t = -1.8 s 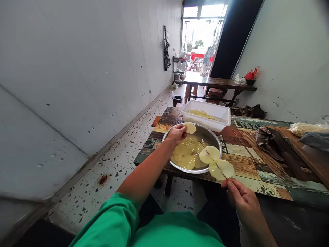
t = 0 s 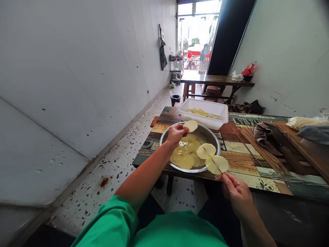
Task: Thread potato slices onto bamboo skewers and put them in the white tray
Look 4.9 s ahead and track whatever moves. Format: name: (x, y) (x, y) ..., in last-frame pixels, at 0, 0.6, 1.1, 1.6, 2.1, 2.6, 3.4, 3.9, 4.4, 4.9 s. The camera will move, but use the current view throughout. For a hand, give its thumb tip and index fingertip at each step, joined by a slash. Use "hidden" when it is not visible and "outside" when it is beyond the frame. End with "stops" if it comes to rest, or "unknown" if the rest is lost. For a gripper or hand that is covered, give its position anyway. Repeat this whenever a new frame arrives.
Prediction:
potato slice: (191, 126) (194, 126) (197, 129) (194, 128) (194, 127) (193, 126) (196, 129) (196, 128) (194, 125) (194, 126)
left hand: (191, 128)/(186, 128) (193, 130)/(189, 128) (197, 131)/(193, 130) (196, 132)/(193, 132) (195, 130)/(193, 130) (193, 129)/(192, 130) (195, 128)/(195, 129) (197, 128)/(195, 130) (191, 125)/(191, 126) (193, 126)/(192, 128)

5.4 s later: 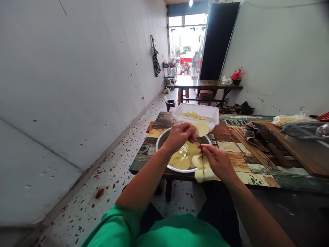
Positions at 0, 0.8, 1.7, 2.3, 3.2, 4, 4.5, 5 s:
bamboo skewer with potato slices: (203, 165) (208, 170) (203, 167) (210, 157) (207, 158) (204, 156) (203, 155) (202, 154)
potato slice: (201, 129) (207, 136) (207, 140) (194, 128) (196, 137) (194, 135) (191, 135) (189, 135)
left hand: (199, 128)/(198, 132) (205, 136)/(203, 140) (202, 138)/(200, 145) (192, 127)/(192, 129) (192, 133)/(193, 140) (190, 133)/(190, 138) (187, 132)/(187, 137) (185, 132)/(185, 137)
right hand: (202, 147)/(197, 146) (205, 153)/(201, 152) (204, 149)/(200, 151) (221, 174)/(214, 181) (218, 178)/(217, 182) (218, 174)/(215, 184) (218, 172)/(216, 184) (215, 171)/(213, 179)

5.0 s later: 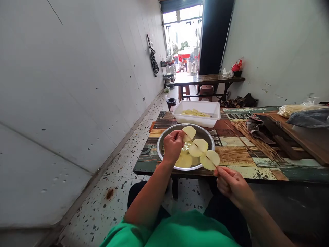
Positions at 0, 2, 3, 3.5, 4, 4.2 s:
large potato slice: hidden (193, 159) (175, 135) (175, 133) (176, 133) (180, 136)
left hand: (184, 131)/(185, 135) (187, 162)/(190, 156) (177, 135)/(171, 137) (175, 134)/(171, 135) (177, 136)/(174, 136) (180, 138)/(177, 137)
right hand: (217, 168)/(215, 176) (239, 129)/(241, 125) (195, 161)/(189, 158) stops

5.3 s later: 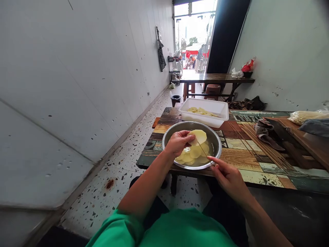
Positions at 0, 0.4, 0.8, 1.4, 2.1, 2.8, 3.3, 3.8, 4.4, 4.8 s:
bamboo skewer: (208, 158) (211, 160) (211, 158) (213, 165) (217, 164) (220, 166) (220, 167) (215, 166) (212, 158) (216, 151)
large potato slice: (198, 137) (201, 138) (206, 141) (208, 143) (212, 145) (215, 148) (215, 148) (206, 144) (199, 136) (220, 153)
left hand: (196, 135)/(192, 134) (198, 134)/(196, 135) (203, 137)/(200, 136) (205, 137)/(203, 137) (208, 140)/(207, 141) (211, 142)/(206, 144) (210, 144)/(207, 146) (202, 138)/(199, 141) (199, 136)/(195, 138) (216, 149)/(213, 153)
right hand: (211, 167)/(207, 159) (215, 166)/(205, 163) (214, 165)/(208, 158) (213, 166)/(207, 160) (217, 163)/(209, 161) (219, 170)/(210, 165) (220, 162)/(216, 168) (217, 172)/(212, 177) (221, 174)/(216, 179) (222, 164)/(218, 169)

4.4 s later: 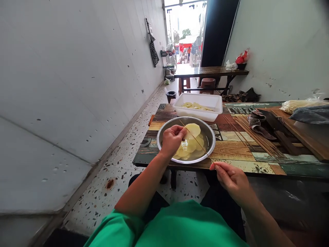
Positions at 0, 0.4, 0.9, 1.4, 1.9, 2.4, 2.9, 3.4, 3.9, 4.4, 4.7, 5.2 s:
bamboo skewer: (205, 152) (209, 144) (221, 137) (207, 149) (212, 147) (211, 147) (205, 158) (204, 156) (203, 155) (205, 155) (206, 154) (204, 160)
large potato slice: (192, 131) (212, 147) (224, 144) (213, 156) (219, 157) (218, 157) (213, 165) (212, 165) (211, 164) (212, 163) (213, 162) (207, 165)
potato slice: hidden hidden hidden hidden hidden hidden (183, 134) (181, 127) (185, 127) (186, 128) (185, 128) (186, 125)
left hand: (192, 131)/(188, 133) (209, 143)/(207, 146) (193, 155)/(193, 143) (190, 127)/(189, 128) (176, 131)/(177, 128) (184, 150)/(180, 145) (184, 127)/(182, 128) (181, 123)/(178, 122) (184, 124)/(184, 122) (184, 124)/(182, 125) (186, 126)/(182, 125) (187, 121)/(181, 123)
right hand: (213, 166)/(209, 171) (215, 156)/(212, 161) (226, 155)/(223, 159) (218, 168)/(214, 172) (222, 168)/(219, 171) (222, 168)/(218, 171) (219, 176)/(216, 182) (218, 176)/(216, 182) (216, 175)/(215, 181) (218, 175)/(214, 177) (220, 173)/(214, 178) (222, 160)/(221, 164)

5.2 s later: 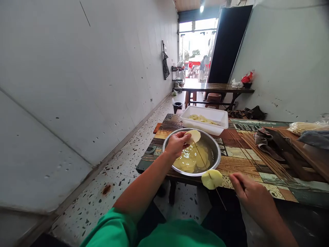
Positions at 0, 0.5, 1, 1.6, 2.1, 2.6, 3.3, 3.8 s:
bamboo skewer: (209, 174) (216, 190) (218, 185) (226, 186) (222, 188) (220, 192) (221, 189) (226, 193)
large potato slice: (212, 179) (218, 197) (221, 198) (235, 203) (227, 206) (225, 205) (225, 207) (233, 210)
potato slice: (193, 137) (203, 141) (206, 142) (206, 142) (207, 146) (208, 147) stops
left hand: (194, 132)/(189, 134) (201, 139)/(199, 138) (202, 141)/(202, 140) (205, 140)/(201, 140) (206, 142)/(203, 142) (209, 145)/(206, 146) (208, 145)/(205, 148) (205, 144)/(204, 147)
right hand: (227, 176)/(226, 180) (203, 159)/(199, 155) (209, 163)/(204, 156) (212, 163)/(203, 162) (212, 167)/(205, 163) (209, 162)/(203, 163) (212, 167)/(206, 160) (213, 164)/(206, 162)

